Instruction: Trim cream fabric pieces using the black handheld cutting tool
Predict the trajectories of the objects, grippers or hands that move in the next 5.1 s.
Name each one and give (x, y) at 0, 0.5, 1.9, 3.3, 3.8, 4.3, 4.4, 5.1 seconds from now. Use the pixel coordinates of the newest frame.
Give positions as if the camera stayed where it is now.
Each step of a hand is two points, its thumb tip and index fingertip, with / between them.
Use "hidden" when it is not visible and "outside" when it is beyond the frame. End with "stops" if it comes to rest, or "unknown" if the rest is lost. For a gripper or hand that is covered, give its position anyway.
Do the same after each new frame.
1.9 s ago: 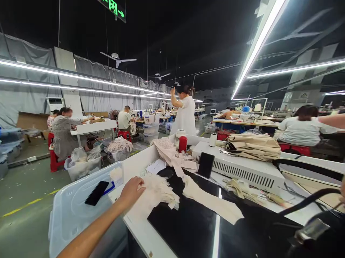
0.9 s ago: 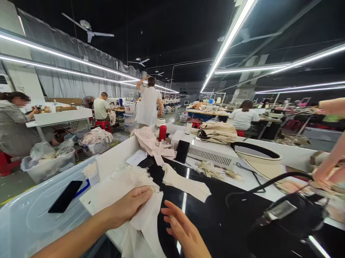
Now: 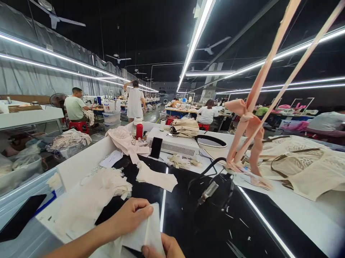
cream fabric piece: (146, 233) (150, 220) (139, 223) stops
black handheld cutting tool: (215, 197) (215, 197) (215, 197) (192, 219) stops
left hand: (153, 207)/(141, 216) (157, 208)/(152, 216) (152, 257)/(155, 249) (163, 252)/outside (164, 250)/(163, 256) (161, 253)/(163, 257) stops

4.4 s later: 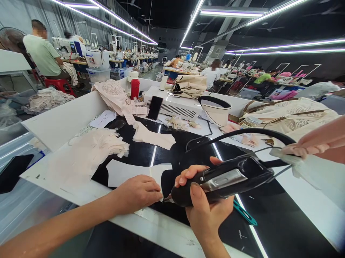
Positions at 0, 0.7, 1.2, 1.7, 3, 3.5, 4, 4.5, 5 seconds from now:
cream fabric piece: (137, 174) (137, 175) (137, 174) (136, 175) (136, 175) (139, 181) (143, 187) (137, 184) (135, 183)
black handheld cutting tool: (221, 181) (221, 181) (221, 181) (219, 180) (214, 179) (203, 189) (225, 176) (231, 155) (226, 158)
right hand: (190, 177)/(210, 159) (190, 176)/(210, 159) (190, 176)/(210, 159) (190, 173)/(210, 159) (188, 173)/(210, 159) (182, 180)/(197, 167) (201, 170)/(214, 168) (205, 151)/(216, 152) (198, 155)/(208, 155)

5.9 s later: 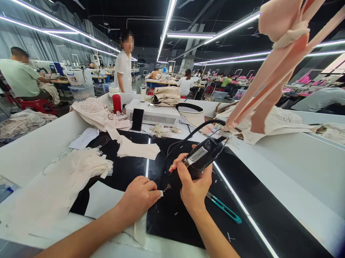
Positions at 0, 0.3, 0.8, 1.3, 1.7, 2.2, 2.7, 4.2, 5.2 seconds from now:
black handheld cutting tool: (198, 160) (196, 159) (195, 159) (198, 164) (201, 168) (202, 167) (199, 167) (195, 166) (199, 172)
left hand: (160, 192)/(159, 196) (161, 192)/(158, 197) (160, 193)/(159, 197) (159, 195)/(160, 196) (153, 198)/(155, 200) (150, 201)/(152, 203) (148, 200)/(152, 202) stops
right hand: (177, 159)/(187, 159) (175, 160)/(185, 159) (175, 160)/(184, 159) (176, 164)/(186, 160) (177, 167)/(187, 167) (178, 166)/(189, 164) (176, 166)/(188, 165) (174, 165)/(185, 159) (176, 171)/(192, 156)

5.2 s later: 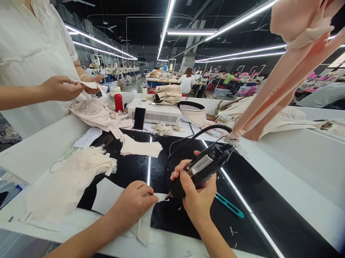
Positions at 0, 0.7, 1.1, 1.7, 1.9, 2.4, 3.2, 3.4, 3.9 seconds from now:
cream fabric piece: (126, 201) (124, 195) (123, 195) (136, 199) (132, 199) (131, 195) stops
black handheld cutting tool: (202, 168) (200, 168) (201, 171) (203, 175) (203, 176) (206, 176) (209, 179) (197, 171) (193, 172)
left hand: (151, 197)/(157, 199) (153, 192)/(155, 193) (140, 197)/(145, 197) (143, 195)/(144, 196) (140, 194)/(147, 192) (149, 201)/(157, 202) (156, 223)/(159, 209) stops

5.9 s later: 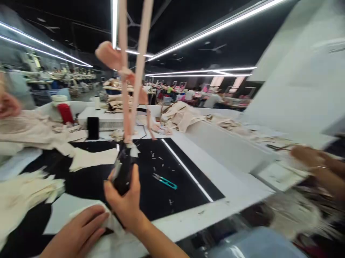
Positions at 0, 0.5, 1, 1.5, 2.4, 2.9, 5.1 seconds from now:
cream fabric piece: (81, 211) (82, 207) (80, 206) (81, 207) (81, 209) (83, 211) (76, 223)
black handheld cutting tool: (122, 172) (130, 166) (127, 162) (124, 162) (137, 161) (133, 169) (135, 166)
left hand: (103, 224)/(113, 213) (106, 226)/(110, 215) (106, 227)/(110, 215) (105, 229)/(110, 214) (90, 217)/(104, 204) (95, 213)/(98, 205) unknown
right hand: (103, 183)/(115, 171) (111, 174)/(121, 167) (109, 169)/(119, 163) (107, 167)/(116, 163) (120, 166)/(129, 161) (115, 176)/(126, 159) (114, 174)/(129, 158)

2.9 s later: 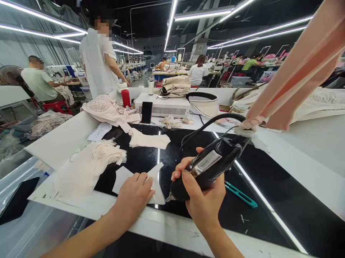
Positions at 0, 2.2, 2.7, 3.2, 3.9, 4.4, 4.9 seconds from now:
cream fabric piece: (141, 183) (139, 192) (139, 192) (139, 192) (139, 187) stops

